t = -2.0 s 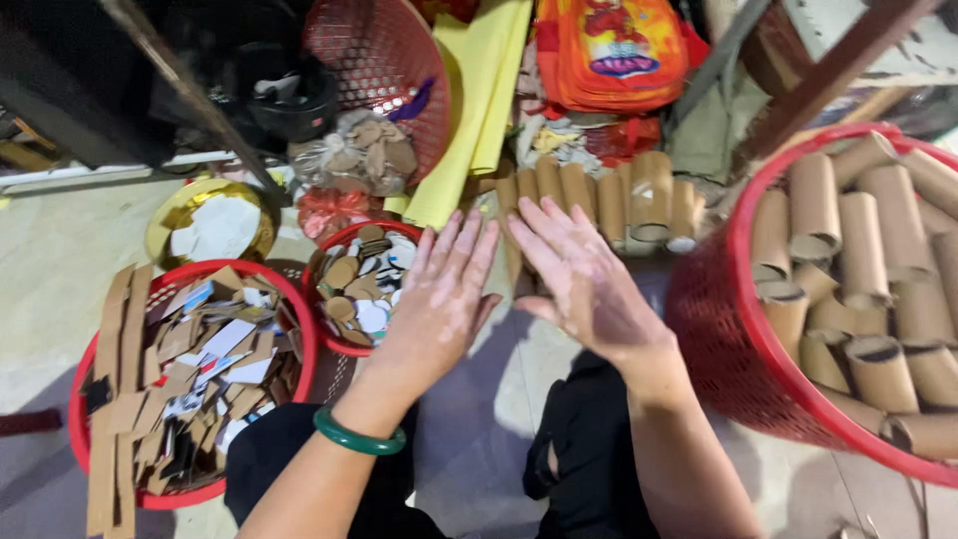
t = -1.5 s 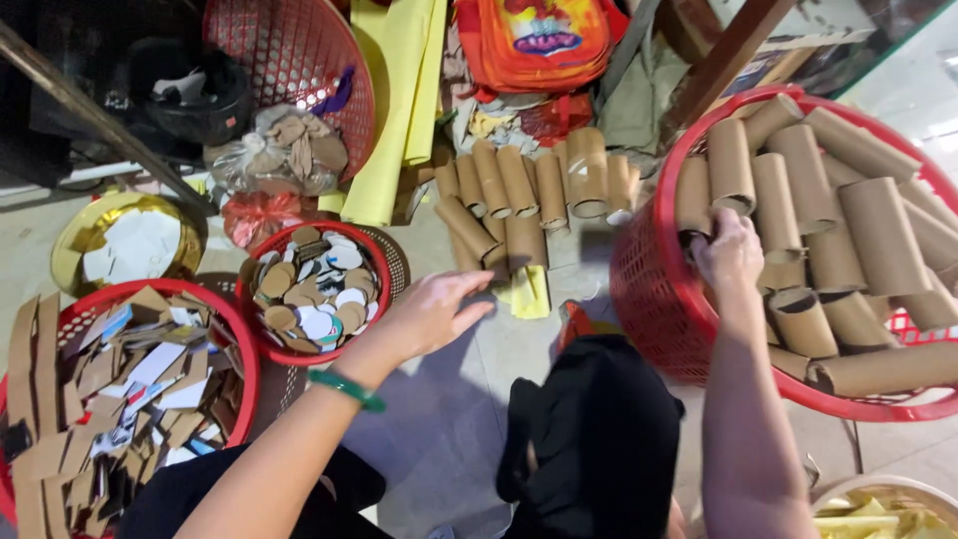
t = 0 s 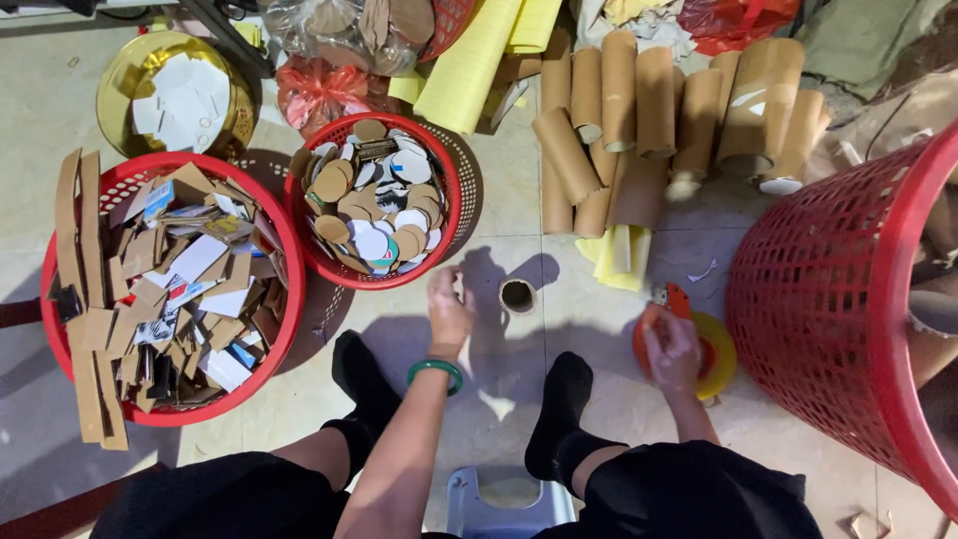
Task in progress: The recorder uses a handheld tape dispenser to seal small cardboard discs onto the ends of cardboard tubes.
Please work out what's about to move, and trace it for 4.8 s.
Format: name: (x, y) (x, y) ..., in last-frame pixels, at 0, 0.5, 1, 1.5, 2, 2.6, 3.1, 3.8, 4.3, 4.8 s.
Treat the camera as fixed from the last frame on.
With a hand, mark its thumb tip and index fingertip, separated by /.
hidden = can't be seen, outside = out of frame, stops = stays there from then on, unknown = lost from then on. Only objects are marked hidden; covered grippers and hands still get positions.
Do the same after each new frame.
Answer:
orange tape dispenser: (677, 341) (674, 337) (670, 326) (632, 321) (568, 291) (572, 290) (580, 296) (574, 291) (587, 288) (619, 356)
brown cardboard tube: (516, 296) (516, 296) (516, 296) (516, 296) (516, 296) (507, 281) (499, 282) (499, 278) (505, 294) (505, 294)
small brown cardboard disc: hidden hidden (417, 247) (412, 243) (505, 286) (508, 276) (501, 277) (501, 274) (503, 283) (503, 283)
left hand: (466, 289)/(458, 267) (420, 232)/(410, 218) (428, 256)/(419, 245) (410, 239)/(406, 238) (498, 277)/(491, 269) (515, 296)/(501, 246) (505, 300)/(489, 255) (503, 297)/(489, 253) (489, 272)/(473, 232) (514, 220)/(534, 221)
right hand: (643, 328)/(649, 318) (647, 342)/(695, 318) (638, 348)/(688, 315) (636, 337)/(656, 306) (578, 318)/(579, 261) (588, 316)/(585, 263) (594, 319)/(589, 268) (589, 315)/(583, 260) (606, 308)/(588, 241) (638, 381)/(618, 292)

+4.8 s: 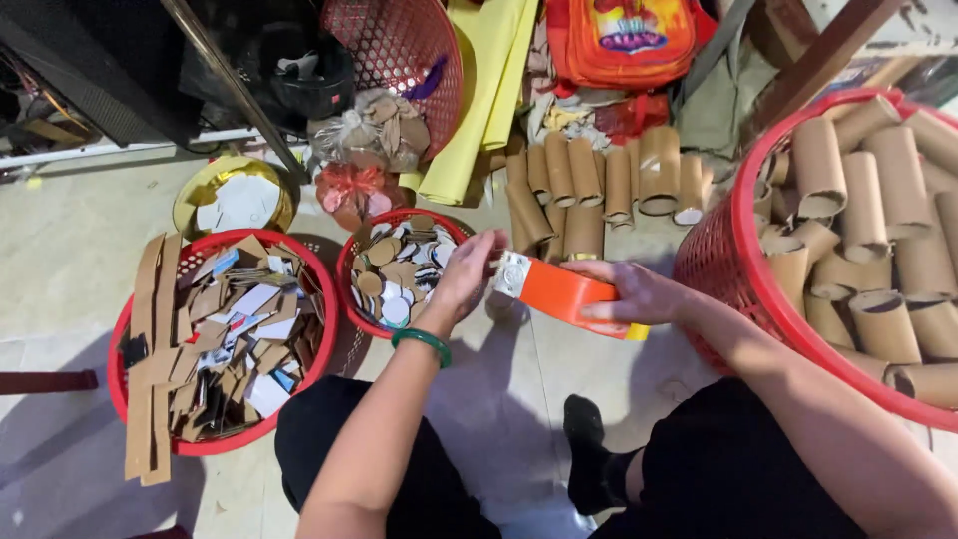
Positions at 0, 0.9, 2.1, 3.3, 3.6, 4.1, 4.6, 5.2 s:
orange tape dispenser: (566, 295) (557, 291) (553, 295) (576, 302) (587, 303) (574, 313) (566, 306) (543, 312)
left hand: (491, 241)/(505, 247) (486, 263)/(493, 261) (487, 268)/(497, 275) (458, 263)/(464, 269) (431, 262)/(435, 272) (448, 298)/(441, 305) (454, 312)/(451, 318) (465, 315)/(463, 323)
right hand: (585, 321)/(565, 272) (580, 312)/(561, 263) (573, 322)/(553, 269) (597, 315)/(574, 274) (609, 322)/(589, 284) (566, 326)/(567, 288) (548, 324)/(549, 293) (523, 329)/(528, 295)

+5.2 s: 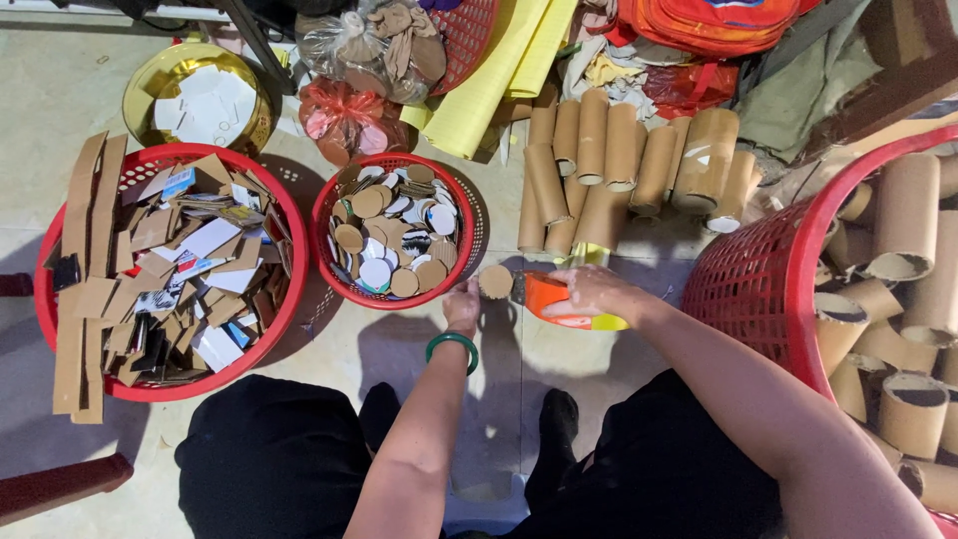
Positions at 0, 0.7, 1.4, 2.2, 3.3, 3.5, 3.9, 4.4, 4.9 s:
orange tape dispenser: (566, 301) (553, 311) (578, 273) (594, 284) (566, 307) (561, 314) (579, 316) (575, 315) (575, 324)
brown cardboard tube: (494, 286) (486, 284) (500, 280) (500, 280) (506, 273) (502, 270) (499, 248) (499, 238) (501, 265)
small brown cardboard disc: (495, 281) (488, 277) (502, 275) (502, 275) hidden hidden hidden (500, 247) (502, 276)
left hand: (473, 278)/(469, 285) (501, 291)/(473, 258) (489, 261)/(480, 234) (482, 258)/(482, 257) (512, 269)/(496, 248) (519, 267)/(505, 258) (513, 252)/(506, 242) (523, 247)/(488, 229) (519, 290)/(493, 267)
right hand: (542, 319)/(551, 276) (533, 329)/(540, 279) (599, 292)/(580, 244) (604, 296)/(587, 260) (553, 323)/(559, 283) (551, 326)/(555, 286) (551, 335)/(563, 289) (558, 329)/(569, 287) (567, 334)/(570, 298)

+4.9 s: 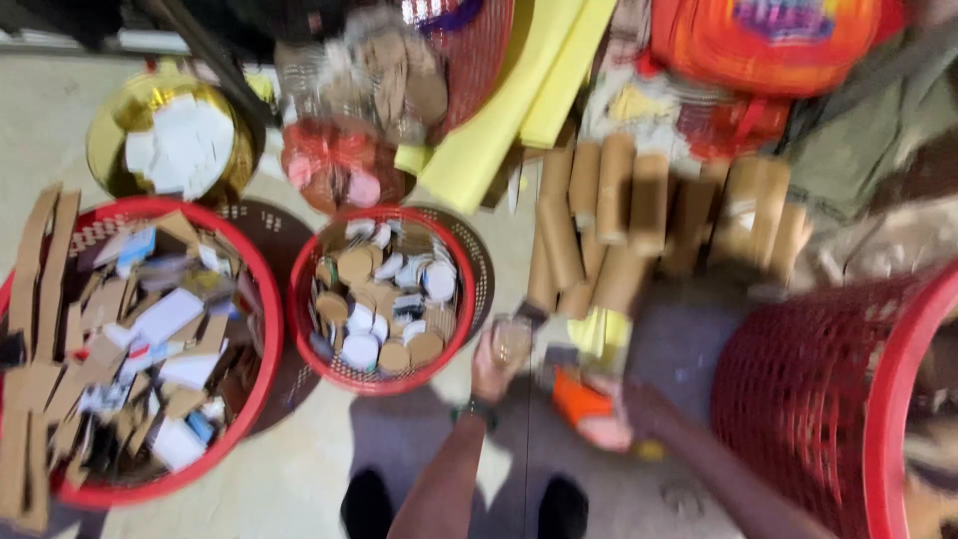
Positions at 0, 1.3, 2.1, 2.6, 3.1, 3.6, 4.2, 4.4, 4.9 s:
orange tape dispenser: (593, 406) (567, 410) (574, 407) (592, 311) (583, 335) (574, 369) (570, 369) (567, 370) (574, 378)
brown cardboard tube: (510, 343) (481, 337) (498, 314) stops
brown cardboard tube: hidden hidden hidden hidden (519, 274) (503, 370) stops
small brown cardboard disc: hidden hidden hidden hidden hidden hidden hidden (406, 323) (494, 351)
left hand: (531, 357)/(502, 330) (469, 342)/(464, 341) (511, 238)/(517, 205) (506, 207)/(505, 192) (510, 296)/(482, 260) (510, 376)/(486, 340) (426, 330)/(418, 306) (419, 321)/(408, 313) (480, 337)/(477, 332)
right hand: (584, 420)/(588, 371) (552, 432)/(562, 371) (576, 436)/(582, 374) (595, 347)/(613, 290) (586, 363)/(607, 316) (578, 398)/(598, 346) (573, 403)/(592, 345) (573, 406)/(590, 348) (581, 412)/(597, 354)

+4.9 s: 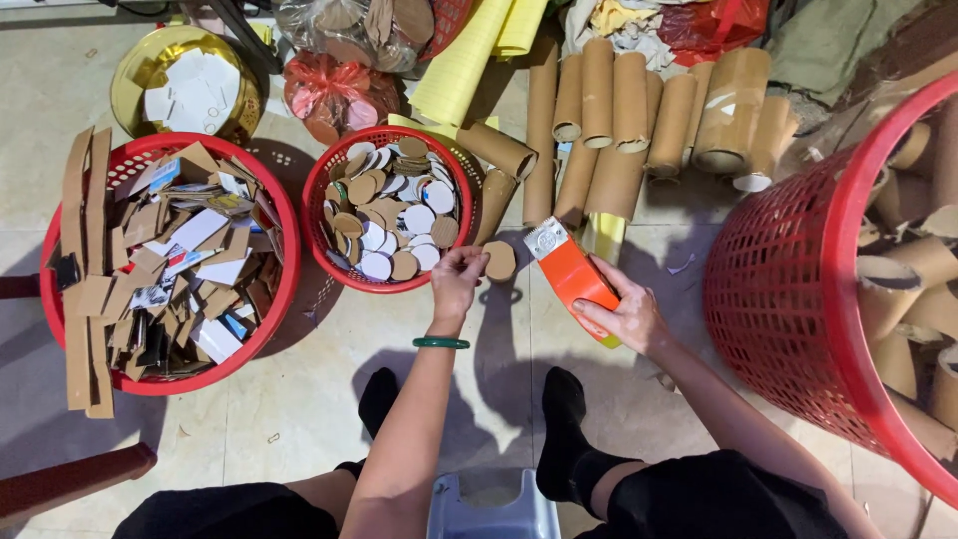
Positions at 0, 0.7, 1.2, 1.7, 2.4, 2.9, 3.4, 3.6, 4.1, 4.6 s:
orange tape dispenser: (573, 279) (579, 291) (571, 298) (573, 302) (620, 296) (637, 308) (616, 297) (604, 292) (605, 298) (582, 302)
left hand: (486, 256)/(483, 252) (493, 254)/(487, 248) (504, 254)/(519, 256) (508, 261)/(527, 255) (513, 252)/(524, 265) (427, 244)/(438, 251) (545, 272)/(553, 275) (516, 253)/(516, 264) (483, 269)/(482, 276) (531, 278)/(496, 251)
right hand: (580, 307)/(595, 256) (587, 315)/(596, 266) (597, 326)/(582, 272) (598, 332)/(582, 273) (649, 323)/(631, 274) (672, 330)/(645, 286) (645, 321)/(615, 277) (630, 317)/(604, 275) (602, 316)/(603, 269) (572, 324)/(575, 275)

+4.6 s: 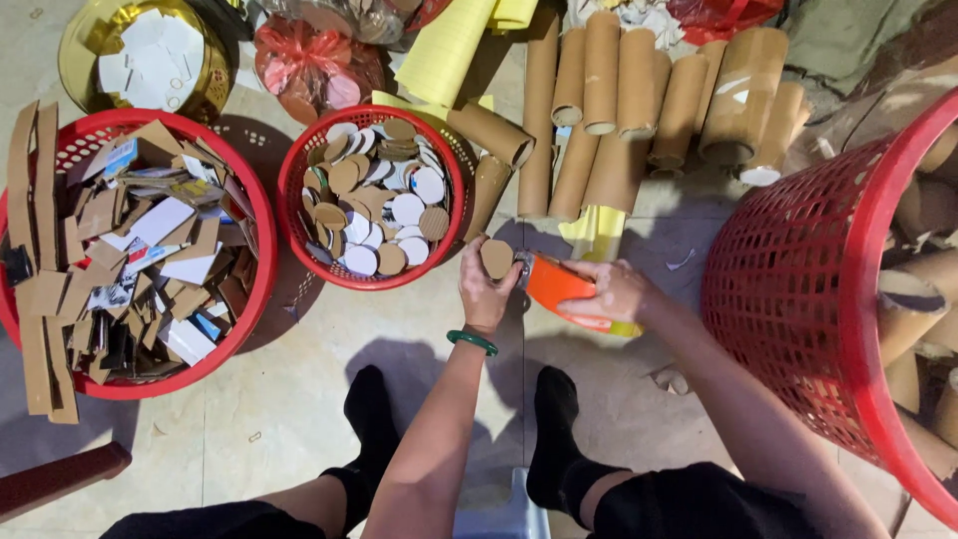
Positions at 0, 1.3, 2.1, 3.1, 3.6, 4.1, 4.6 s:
orange tape dispenser: (572, 292) (609, 289) (567, 300) (574, 303) (587, 290) (600, 282) (617, 296)
brown cardboard tube: (495, 265) (487, 264) (493, 271) (507, 226) stops
small brown cardboard disc: (495, 258) (487, 259) (493, 263) (502, 225) hidden hidden hidden
short brown cardboard tube: (491, 133) (491, 133) (491, 133) (491, 133) (491, 117) (488, 159) (502, 283)
left hand: (519, 266)/(484, 238) (446, 242)/(450, 249) (503, 258)/(493, 242) (519, 230)/(494, 203) (500, 178)/(519, 140) (503, 175)/(472, 151) (509, 290)/(490, 254)
right hand: (561, 315)/(566, 263) (628, 312)/(604, 268) (558, 322)/(561, 269) (559, 328)/(566, 275) (571, 309)/(580, 260) (588, 309)/(600, 258) (609, 311)/(619, 264)

